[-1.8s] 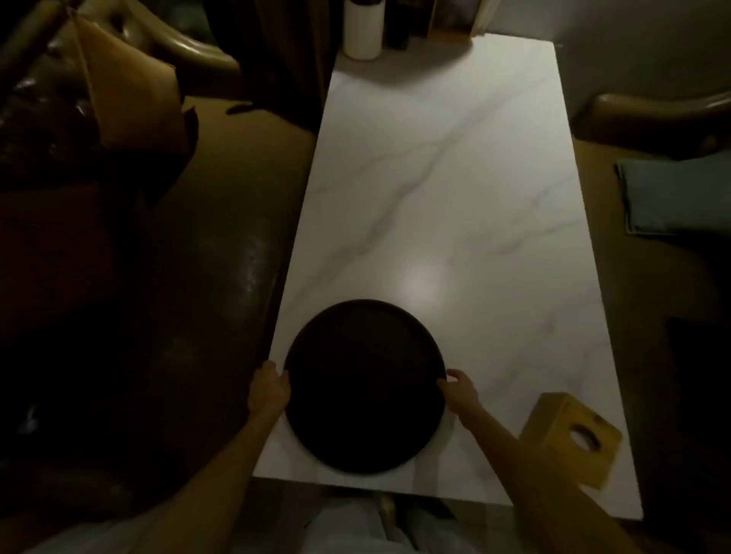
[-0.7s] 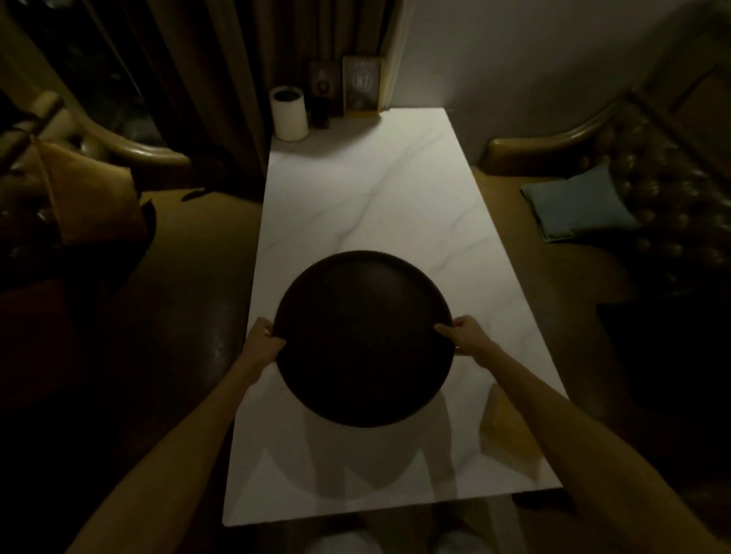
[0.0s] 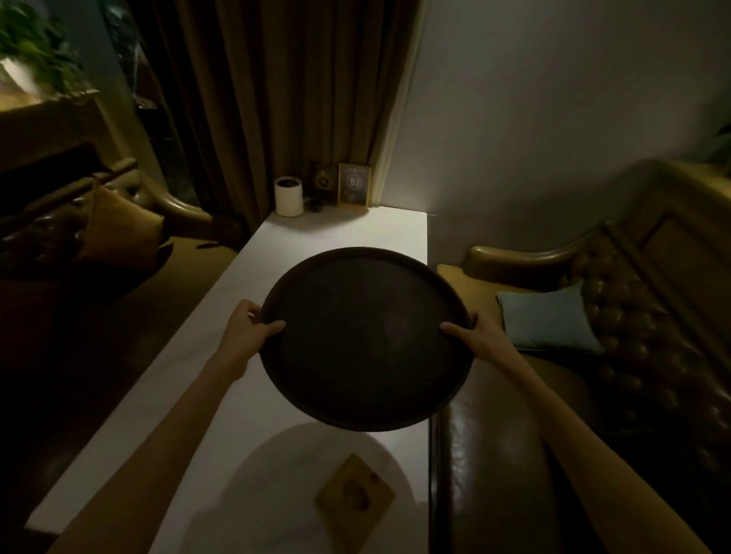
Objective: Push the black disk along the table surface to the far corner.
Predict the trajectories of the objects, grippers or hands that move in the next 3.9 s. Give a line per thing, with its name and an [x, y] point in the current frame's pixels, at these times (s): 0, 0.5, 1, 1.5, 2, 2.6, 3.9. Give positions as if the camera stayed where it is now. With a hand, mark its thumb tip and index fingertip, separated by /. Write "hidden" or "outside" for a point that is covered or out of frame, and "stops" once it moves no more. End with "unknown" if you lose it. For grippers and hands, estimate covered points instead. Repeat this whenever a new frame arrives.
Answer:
round black tray: [367, 338] [343, 364] [287, 318] [280, 308] [302, 259] [356, 207] [390, 239]
left hand: [283, 323]/[267, 315] [249, 371]/[230, 368] [216, 358]/[197, 359] [222, 349]/[202, 359] [254, 282]/[242, 285] [328, 218]/[322, 220] [358, 239]/[353, 239]
right hand: [439, 323]/[457, 320] [416, 330]/[433, 325] [327, 274]/[336, 270] [303, 260]/[306, 255] [327, 225]/[329, 221] [367, 188]/[370, 187] [413, 230]/[419, 230]

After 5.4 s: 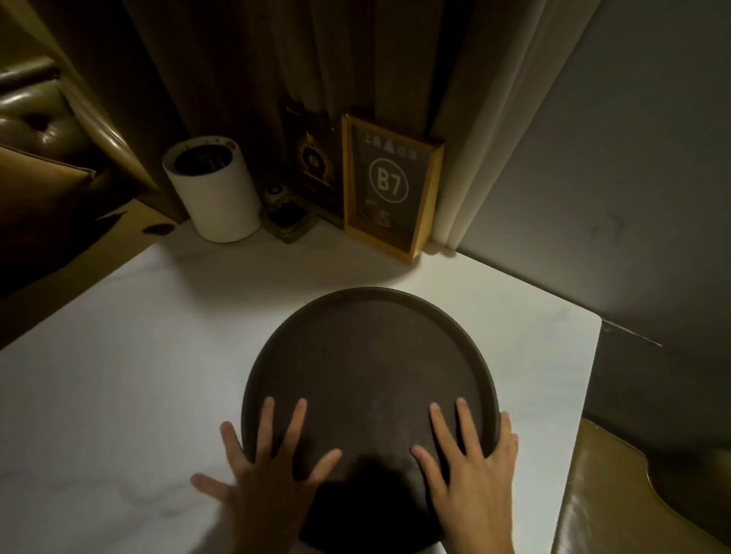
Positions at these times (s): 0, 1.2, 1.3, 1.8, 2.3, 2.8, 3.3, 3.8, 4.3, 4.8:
round black tray: [370, 417] [334, 343] [334, 342] [329, 338] [331, 336] [331, 331] [331, 330] [331, 329] [329, 325] [324, 323]
left hand: [340, 442]/[299, 387] [308, 365]/[272, 342] [311, 363]/[270, 341] [292, 362]/[274, 355] [323, 421]/[311, 391] [318, 411]/[310, 383] [319, 411]/[308, 382] [322, 434]/[310, 382] [319, 409]/[306, 373] [204, 286]/[188, 330]
right hand: [422, 436]/[435, 421] [375, 349]/[389, 335] [377, 349]/[390, 335] [378, 358]/[375, 331] [384, 385]/[379, 363] [379, 402]/[375, 367] [378, 404]/[375, 367] [378, 407]/[375, 368] [389, 382]/[376, 361] [318, 195]/[348, 237]

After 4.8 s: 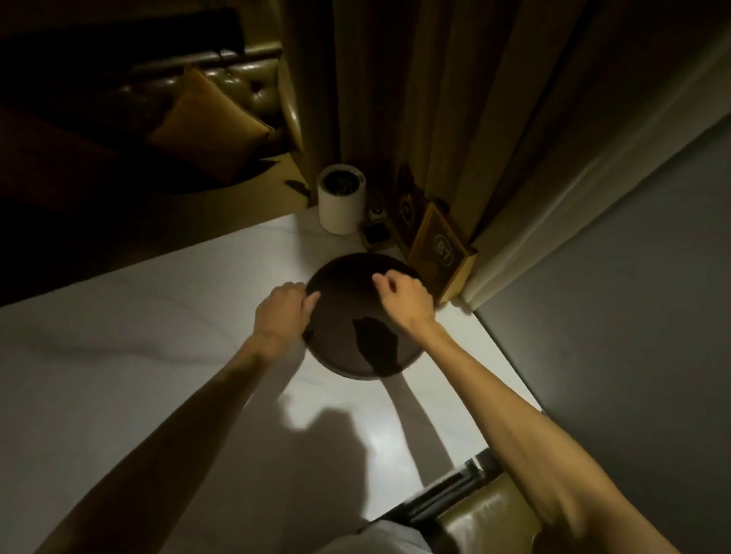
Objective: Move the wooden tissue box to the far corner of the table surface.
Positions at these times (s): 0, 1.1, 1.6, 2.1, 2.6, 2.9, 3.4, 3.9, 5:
wooden tissue box: hidden outside outside outside outside outside [164, 400] [409, 370] [446, 407]
left hand: [317, 292]/[304, 303] outside outside outside outside outside [126, 381]/[153, 375] [403, 359]/[400, 327] [433, 427]/[442, 384]
right hand: [377, 275]/[383, 296] outside outside outside outside outside [170, 385]/[237, 351] [396, 385]/[456, 359] [421, 425]/[489, 416]

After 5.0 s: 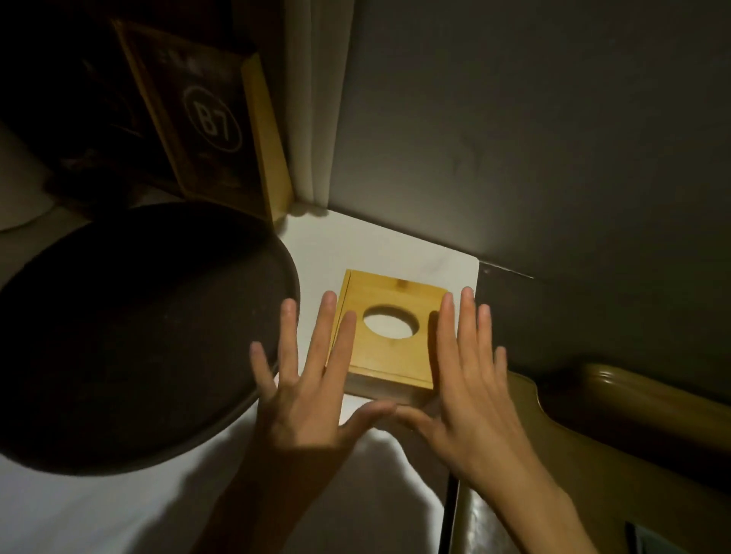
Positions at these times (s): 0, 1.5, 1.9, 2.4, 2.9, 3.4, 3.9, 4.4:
wooden tissue box: [389, 334] [417, 218] [422, 219] [421, 221] [422, 215] [421, 219] [425, 200] [424, 206]
left hand: [391, 389]/[352, 312] [417, 256]/[385, 196] [417, 262]/[390, 195] [421, 269]/[396, 197] [427, 261]/[390, 196] [410, 249]/[382, 209] [392, 240]/[364, 204] [379, 268]/[368, 244]
right hand: [373, 406]/[454, 292] [404, 272]/[459, 201] [409, 278]/[465, 206] [405, 279]/[456, 203] [401, 282]/[439, 200] [405, 279]/[437, 197] [433, 273]/[423, 216] [460, 270]/[425, 225]

